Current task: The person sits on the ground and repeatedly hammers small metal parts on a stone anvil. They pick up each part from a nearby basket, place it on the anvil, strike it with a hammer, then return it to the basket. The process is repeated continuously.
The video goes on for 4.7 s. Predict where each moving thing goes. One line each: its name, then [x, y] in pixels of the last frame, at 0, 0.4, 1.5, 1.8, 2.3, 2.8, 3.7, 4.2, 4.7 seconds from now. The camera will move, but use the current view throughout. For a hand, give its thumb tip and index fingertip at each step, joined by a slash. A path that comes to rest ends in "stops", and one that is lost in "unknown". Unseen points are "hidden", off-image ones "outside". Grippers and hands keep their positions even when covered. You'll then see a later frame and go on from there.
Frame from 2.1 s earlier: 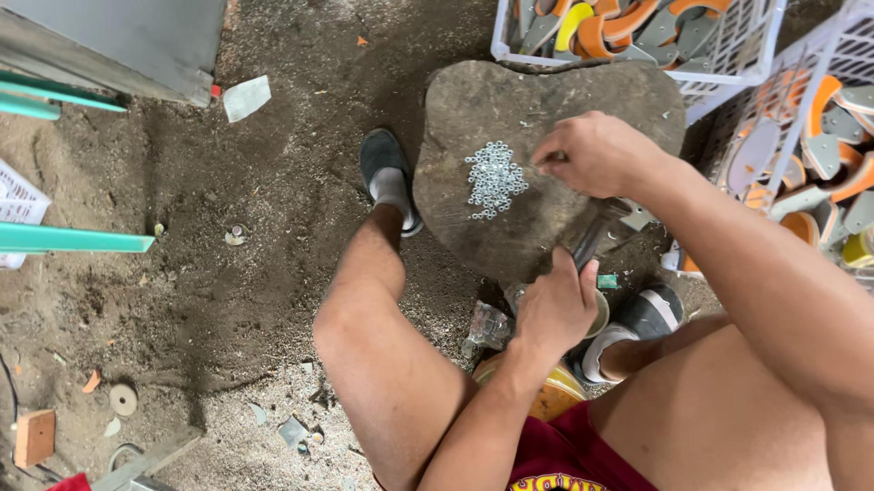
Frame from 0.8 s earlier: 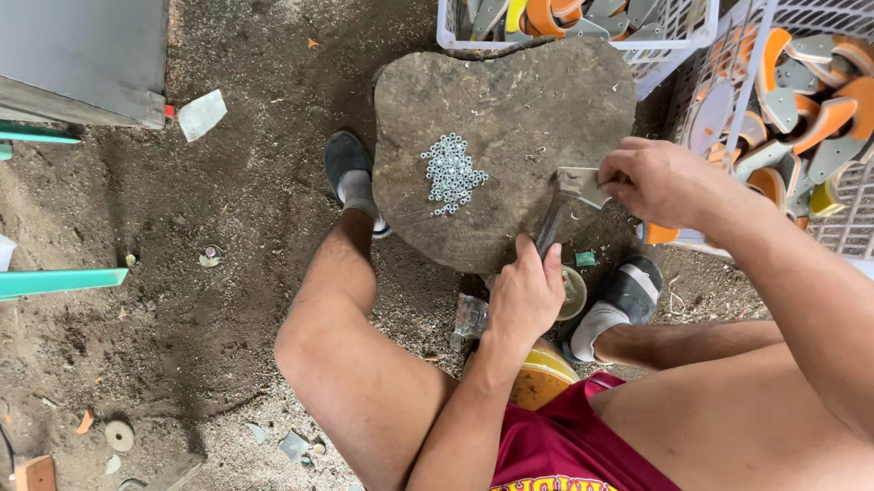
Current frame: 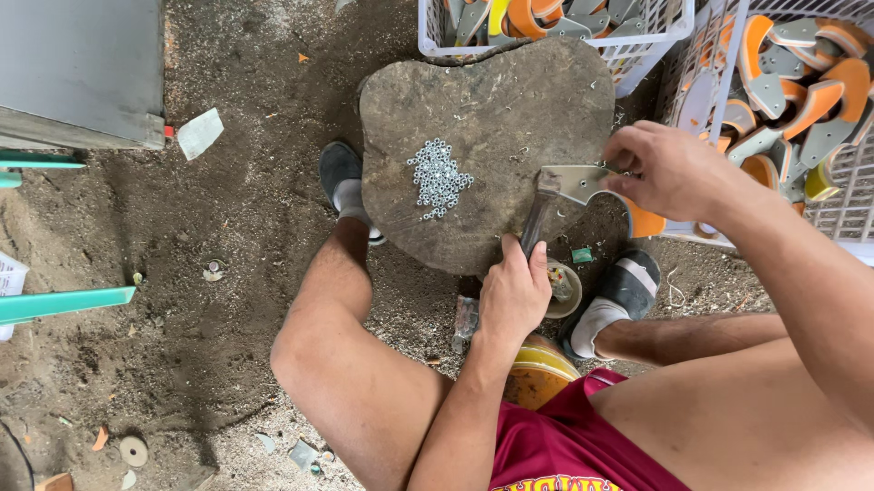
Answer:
metal hammer: [537, 218] [559, 211] [551, 204] [522, 212] stops
gray metal part with curved orange handle: [609, 184] [608, 182] [614, 180] [603, 182] [586, 190] [586, 190] [571, 195] [567, 196] [583, 191]
left hand: [540, 246]/[522, 251] [559, 249]/[540, 251] [557, 238]/[538, 239] [530, 233]/[513, 241] [534, 243]/[510, 252] [532, 243]/[511, 254] [528, 244]/[503, 248] [527, 242]/[504, 247] [535, 241]/[519, 249]
right hand: [610, 186]/[614, 163] [614, 197]/[618, 186] [615, 195]/[621, 183] [615, 197]/[618, 184] [500, 141]/[489, 130] [449, 153]/[450, 148] [561, 187]/[555, 176] [560, 189]/[552, 177] [573, 215]/[577, 171]

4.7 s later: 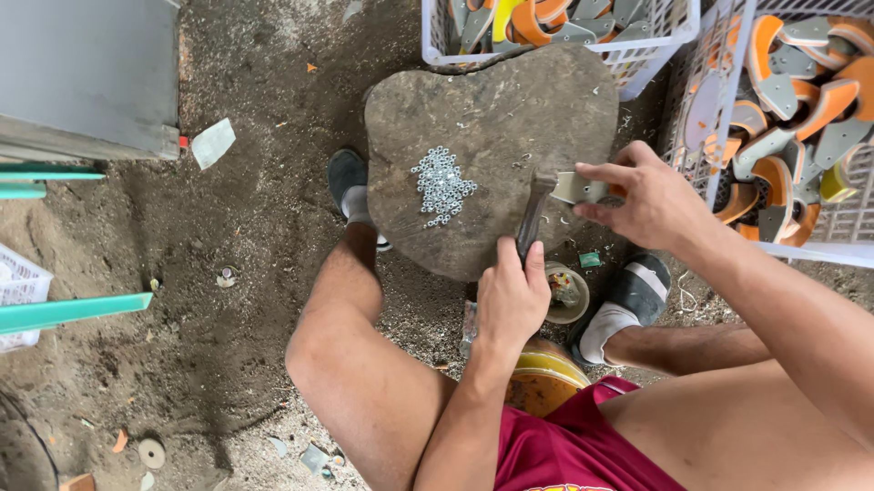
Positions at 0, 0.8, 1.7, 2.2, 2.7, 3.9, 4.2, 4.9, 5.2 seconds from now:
metal hammer: [533, 215] [554, 228] [528, 224] [532, 225] [530, 216] [537, 222] [542, 221] [539, 218] [540, 226]
gray metal part with curved orange handle: [590, 190] [604, 184] [641, 140] hidden hidden hidden hidden hidden hidden
gray metal part with curved orange handle: hidden hidden hidden hidden hidden [609, 192] [591, 191] [579, 203] [579, 203]
left hand: [541, 240]/[525, 248] [566, 289]/[557, 269] [536, 248]/[525, 259] [542, 244]/[522, 245] [539, 239]/[525, 248] [541, 248]/[524, 250] [544, 250]/[520, 246] [542, 248]/[521, 253] [543, 250]/[523, 257]
right hand: [580, 214]/[583, 170] [585, 212]/[593, 173] [640, 135]/[628, 105] [785, 71]/[791, 87] [794, 148]/[772, 167] [609, 207]/[615, 181] [598, 202]/[593, 188] [604, 110]/[581, 80] [483, 181]/[478, 169]

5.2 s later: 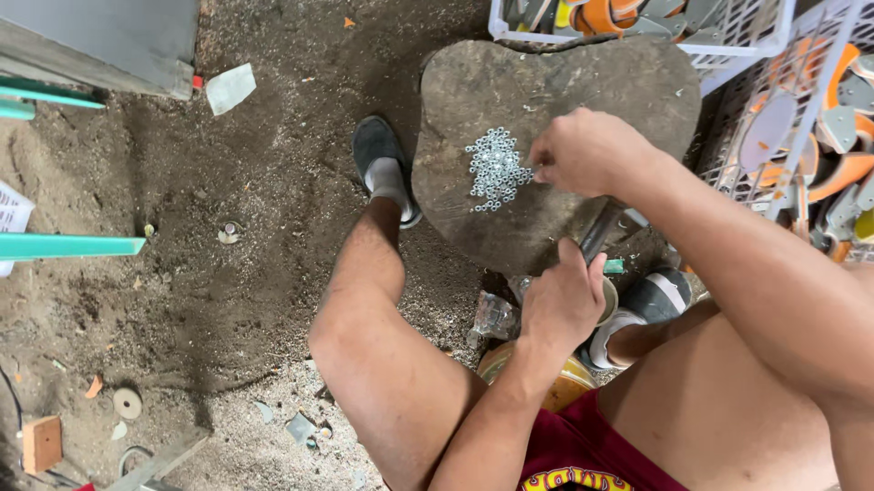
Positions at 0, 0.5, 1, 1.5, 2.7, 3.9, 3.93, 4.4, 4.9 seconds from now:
metal hammer: [598, 232] [598, 228] [597, 229] [598, 229] [661, 245] [624, 230] [621, 231] [588, 229] [588, 230]
gray metal part with curved orange handle: [636, 217] [636, 217] [659, 205] [665, 206] [703, 200] [694, 202] [689, 204] [679, 198] [647, 209]
left hand: [600, 257]/[574, 262] [600, 258]/[571, 260] [600, 259]/[570, 255] [601, 260]/[569, 251] [657, 276]/[626, 271] [630, 262]/[608, 257] [628, 263]/[606, 257] [594, 257]/[567, 256] [590, 257]/[564, 265]
right hand: [543, 176]/[538, 163] [564, 150]/[561, 142] [663, 218]/[659, 206] [662, 215]/[658, 202] [692, 216]/[698, 218] [693, 218]/[690, 206] [693, 218]/[689, 204] [693, 210]/[692, 190] [532, 154]/[525, 144]

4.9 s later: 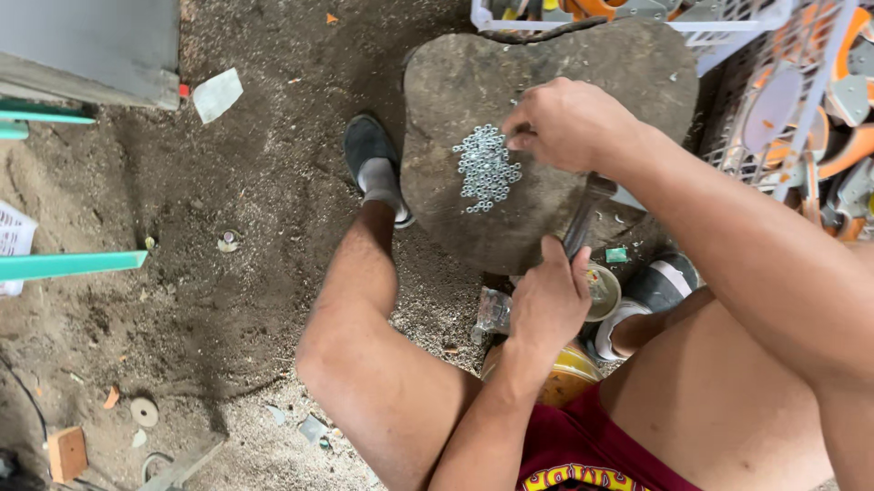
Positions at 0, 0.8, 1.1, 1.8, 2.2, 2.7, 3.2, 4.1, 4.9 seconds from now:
metal hammer: [582, 221] [578, 221] [579, 217] [578, 220] [649, 215] [628, 207] [596, 203] [605, 211] [574, 221]
gray metal part with curved orange handle: [628, 198] [628, 198] [645, 194] [669, 191] [685, 193] [689, 192] [685, 195] [687, 188] hidden
left hand: [584, 249]/[558, 258] [582, 251]/[556, 249] [586, 249]/[558, 248] [586, 249]/[559, 249] [641, 272]/[612, 261] [623, 275]/[597, 262] [605, 274]/[580, 267] [613, 247]/[591, 247] [582, 252]/[565, 261]
right hand: [520, 146]/[513, 135] [631, 180]/[628, 166] [638, 193]/[624, 177] [646, 212]/[644, 167] [645, 217]/[649, 175] [651, 215]/[652, 169] [648, 219]/[649, 174] [654, 217]/[657, 172] unknown

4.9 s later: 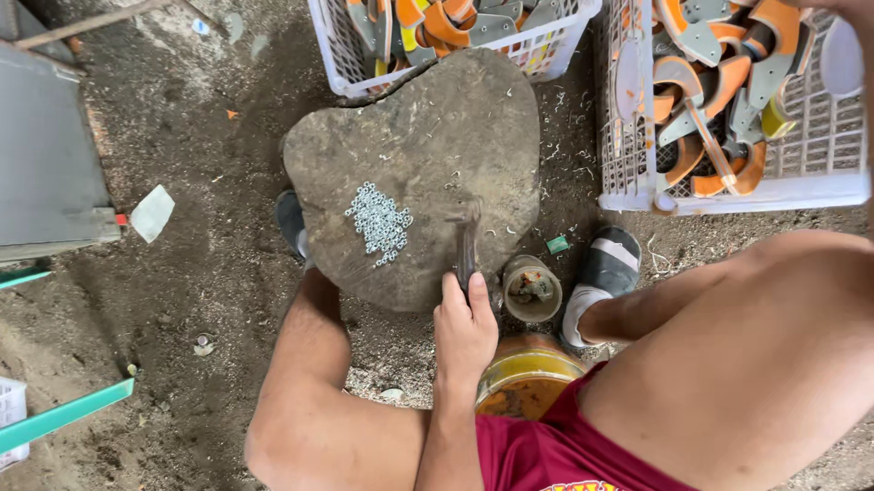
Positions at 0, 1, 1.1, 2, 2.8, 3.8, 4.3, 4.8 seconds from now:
metal hammer: [466, 250] [467, 248] [469, 246] [485, 248] stops
gray metal part with curved orange handle: [712, 146] [721, 47] [728, 61] [547, 206] [541, 208] [541, 208] [535, 212] [544, 211]

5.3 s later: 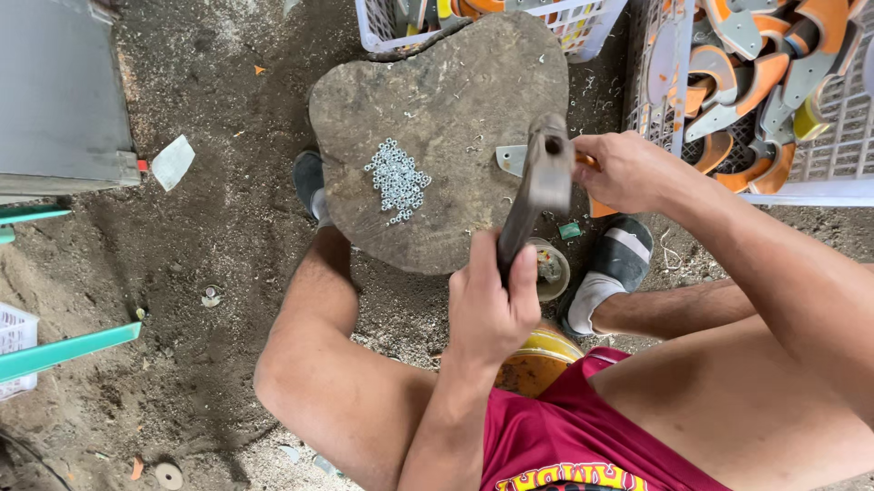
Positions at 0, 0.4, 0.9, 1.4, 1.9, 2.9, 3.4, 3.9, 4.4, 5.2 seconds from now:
metal hammer: [530, 198] [518, 186] [505, 181] [505, 205] [509, 208] [503, 206] [503, 209] [505, 207] [504, 209] [451, 256]
gray metal part with curved orange handle: [574, 160] [576, 147] [581, 152] [588, 158] [488, 185] [488, 185] [521, 179] [521, 181] [548, 177] [588, 168]
left hand: [526, 257]/[509, 251] [529, 228]/[511, 229] [515, 223]/[506, 228] [509, 235]/[492, 238] [513, 239]/[493, 244] [507, 238]/[490, 244] [512, 237]/[491, 238] [511, 238]/[492, 239] [513, 238]/[493, 239] [501, 282]/[498, 259]
right hand: [574, 172]/[574, 155] [570, 165]/[577, 149] [573, 166]/[580, 142] [598, 170]/[601, 157] [443, 150]/[431, 140] [515, 129]/[510, 117] [551, 177]/[543, 161] [546, 181]/[539, 166] [563, 199]/[550, 160] [566, 198]/[555, 158]

